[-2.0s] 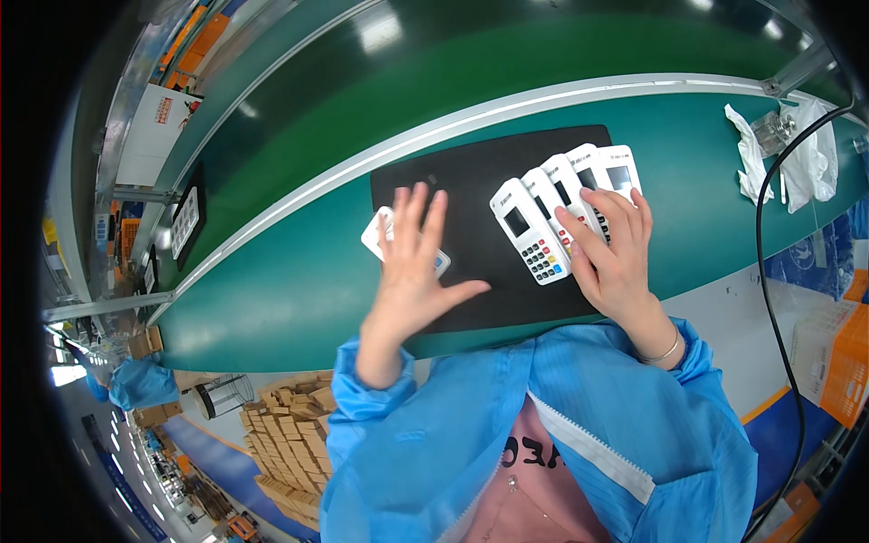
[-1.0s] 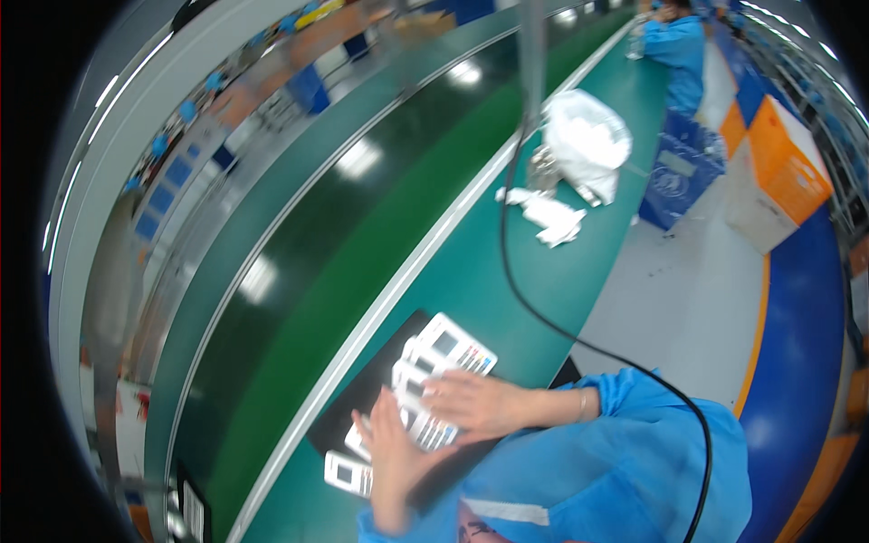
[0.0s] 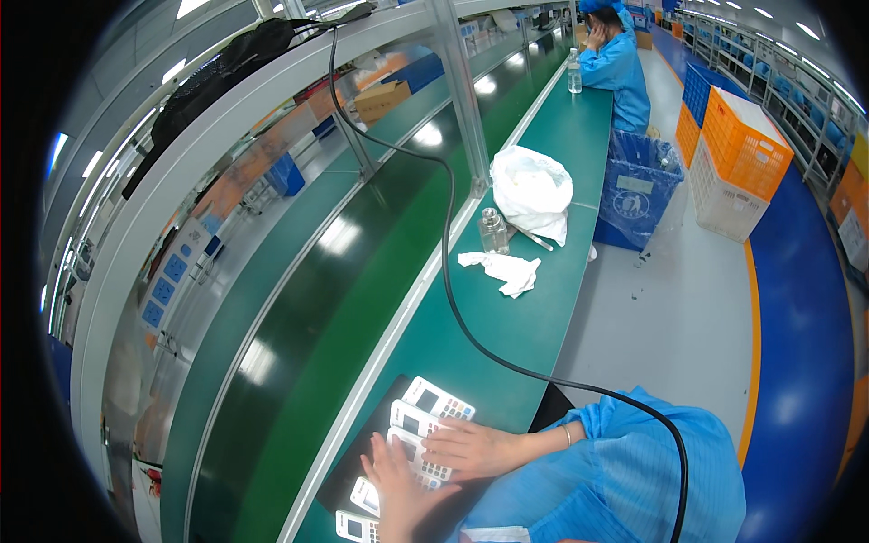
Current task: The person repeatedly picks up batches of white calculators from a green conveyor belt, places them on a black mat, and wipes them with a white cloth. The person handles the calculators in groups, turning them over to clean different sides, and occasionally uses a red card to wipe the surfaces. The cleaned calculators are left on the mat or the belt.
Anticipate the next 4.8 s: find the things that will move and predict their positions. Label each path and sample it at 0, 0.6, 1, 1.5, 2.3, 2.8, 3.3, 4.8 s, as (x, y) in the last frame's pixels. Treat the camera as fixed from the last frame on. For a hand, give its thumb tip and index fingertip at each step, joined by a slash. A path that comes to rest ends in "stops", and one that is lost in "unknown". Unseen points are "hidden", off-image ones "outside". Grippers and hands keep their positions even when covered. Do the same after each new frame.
white calculator: (358, 528) (358, 528) (358, 528) (354, 531) (349, 534) (360, 538) (358, 534) (340, 469)
white calculator: (418, 456) (420, 459) (423, 472) (418, 483) (414, 477) stops
white calculator: (422, 425) (422, 428) (422, 434) (422, 446) stops
left hand: (456, 490)/(388, 439) (453, 485)/(395, 441) (447, 504)/(395, 452) (441, 512)/(391, 455) (350, 542)/(325, 533) outside outside/(358, 540) (313, 478)/(326, 468)
right hand: (453, 481)/(426, 456) (458, 472)/(428, 458) (451, 471)/(431, 447) (447, 462)/(431, 447) (439, 417)/(428, 388) (445, 407)/(434, 391) (449, 402)/(441, 392) (463, 387)/(450, 380)

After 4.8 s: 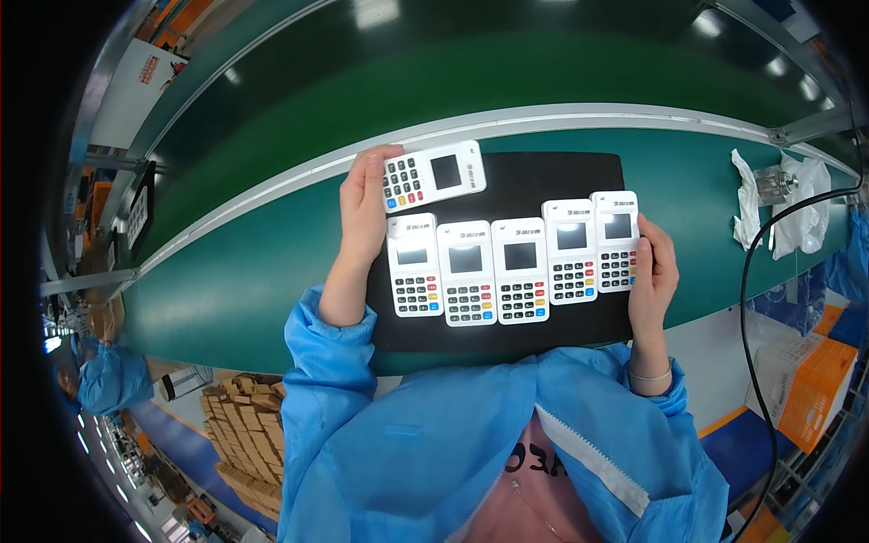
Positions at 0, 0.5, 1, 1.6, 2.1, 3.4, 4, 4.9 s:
white calculator: (432, 175) (456, 187) (472, 182) stops
white cloth: (745, 201) (745, 201) (745, 201) (745, 201) (743, 208) (779, 182) stops
left hand: (375, 154)/(402, 152) (414, 157)/(433, 161) (373, 177)/(399, 160) (448, 331)/(383, 253) (440, 309)/(390, 237) (435, 301)/(402, 236) (429, 300)/(385, 229) unknown
right hand: (645, 243)/(638, 220) (652, 242)/(643, 221) (653, 243)/(646, 220) (635, 251)/(631, 236) (747, 234)/(751, 236) (778, 176)/(791, 181) stops

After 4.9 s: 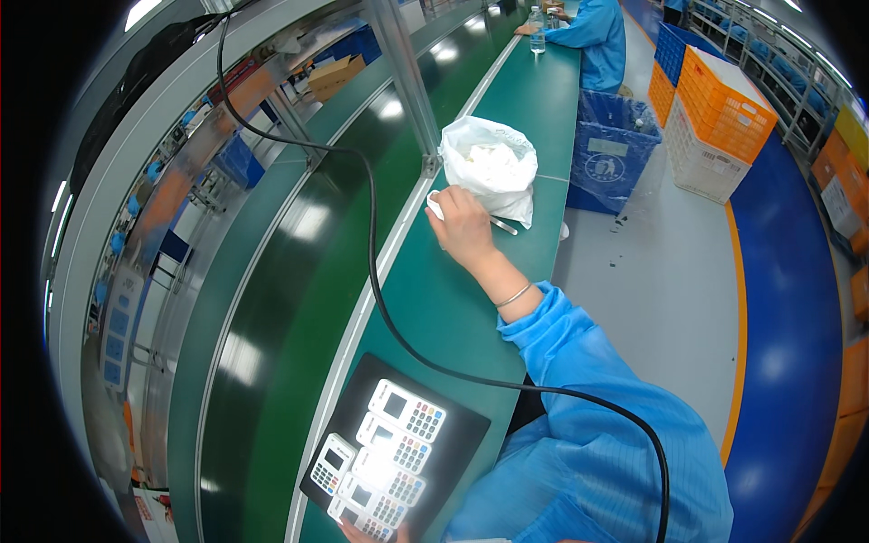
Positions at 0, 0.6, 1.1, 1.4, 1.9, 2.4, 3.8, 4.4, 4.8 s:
white cloth: (436, 205) (451, 195) (460, 190) (438, 223) (364, 342) (357, 368) (366, 362) (378, 356) (371, 475)
right hand: (431, 213)/(436, 202) (445, 194)/(450, 186) (458, 186)/(461, 178) (438, 223)/(441, 210) (366, 344)/(358, 330) (357, 368)/(350, 356) (364, 361)/(357, 350) (381, 344)/(377, 335) (396, 460)/(377, 455)

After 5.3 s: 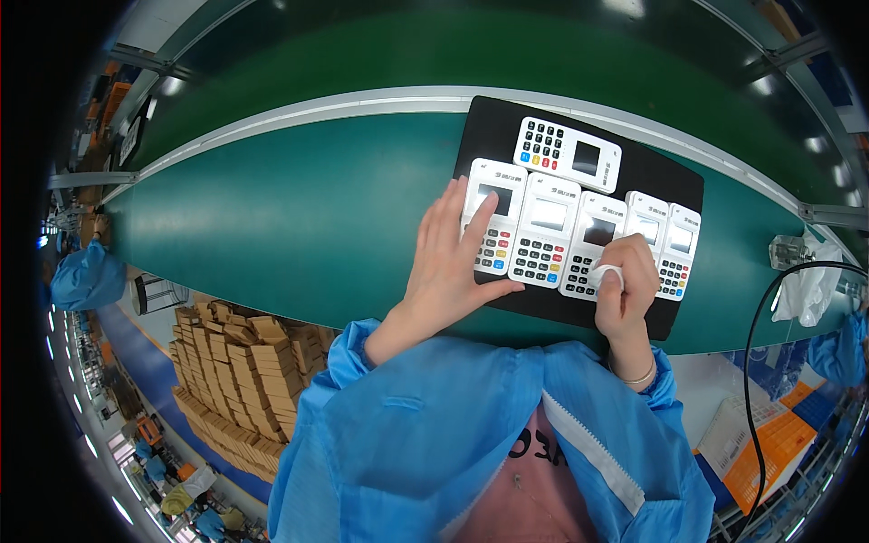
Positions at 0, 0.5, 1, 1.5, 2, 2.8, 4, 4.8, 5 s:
white cloth: (606, 277) (550, 231) (530, 226) (544, 267) (554, 243) (536, 252) (663, 279) (728, 276) (728, 276)
left hand: (511, 283)/(495, 194) (508, 283)/(476, 189) unknown
right hand: (599, 272)/(601, 267) (560, 254)/(555, 228) (534, 255)/(529, 232) (549, 268)/(544, 249) (562, 260)/(555, 242) (539, 267)/(531, 241) (696, 282)/(707, 273) (761, 249)/(770, 244) (767, 247)/(772, 244)

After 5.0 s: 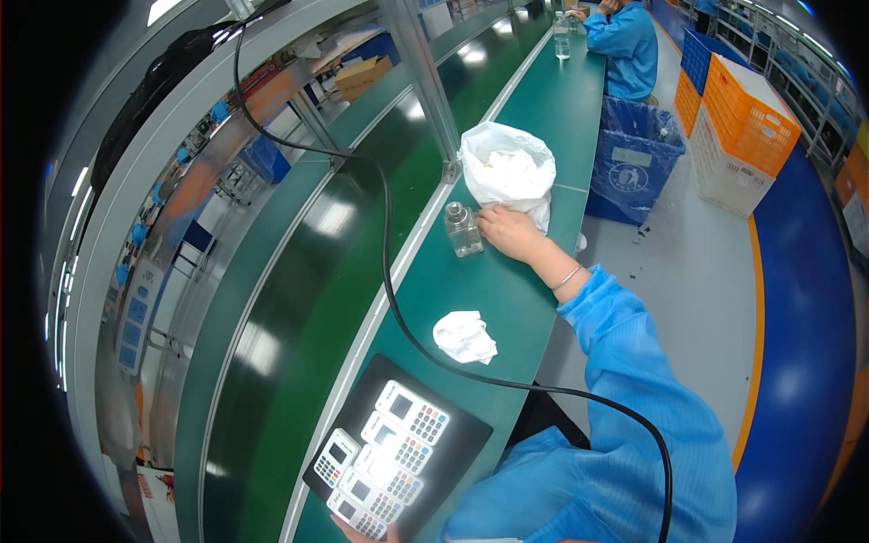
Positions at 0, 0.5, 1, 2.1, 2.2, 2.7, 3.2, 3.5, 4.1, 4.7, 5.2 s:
red card: hidden (496, 213) (456, 404) (340, 522) (335, 519) (335, 518) (336, 518) (344, 516) (538, 241) (490, 248) (500, 240)
left hand: (392, 521)/(328, 513) (393, 520)/(329, 515) (412, 515)/(345, 511) (435, 524)/(416, 514) (435, 523)/(416, 513) unknown
right hand: (481, 232)/(479, 224) (512, 210)/(504, 200) (481, 356)/(477, 366) (369, 492)/(361, 483) (368, 492)/(360, 483) (364, 488)/(358, 481) (367, 492)/(359, 483) (372, 485)/(366, 477) (547, 232)/(554, 208) (504, 256)/(515, 229) (499, 269)/(512, 238)

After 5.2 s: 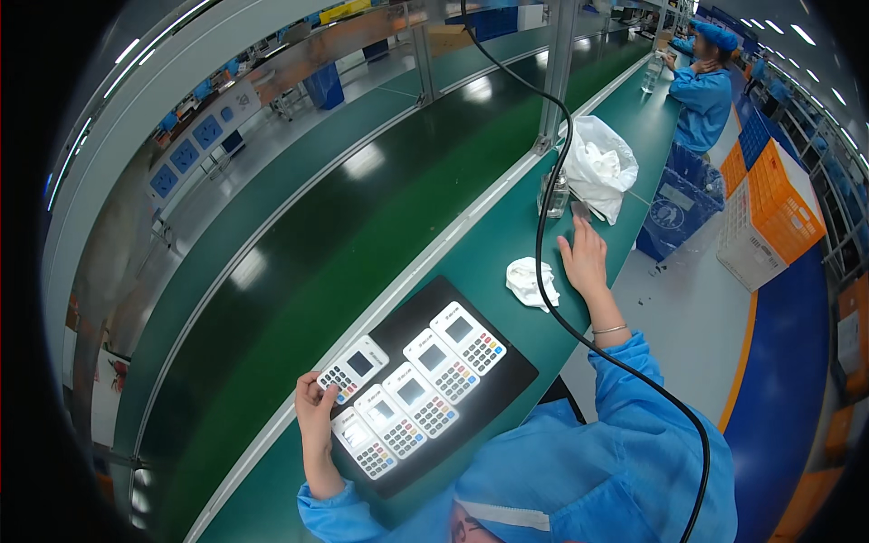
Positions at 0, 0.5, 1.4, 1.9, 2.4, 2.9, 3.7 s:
white calculator: (352, 369) (279, 364) (277, 366) (294, 364) (333, 379) (340, 386) (345, 385)
left hand: (332, 385)/(320, 372) (304, 373)/(292, 358) (304, 373)/(289, 360) (302, 375)/(304, 362) (303, 377)/(314, 366) (309, 387)/(318, 384) (312, 395)/(321, 388)
right hand: (560, 240)/(578, 217) (569, 232)/(576, 218) (572, 222)/(577, 213) (605, 225)/(596, 225) (439, 266)/(431, 252) (416, 269)/(422, 268) (417, 275)/(420, 276)

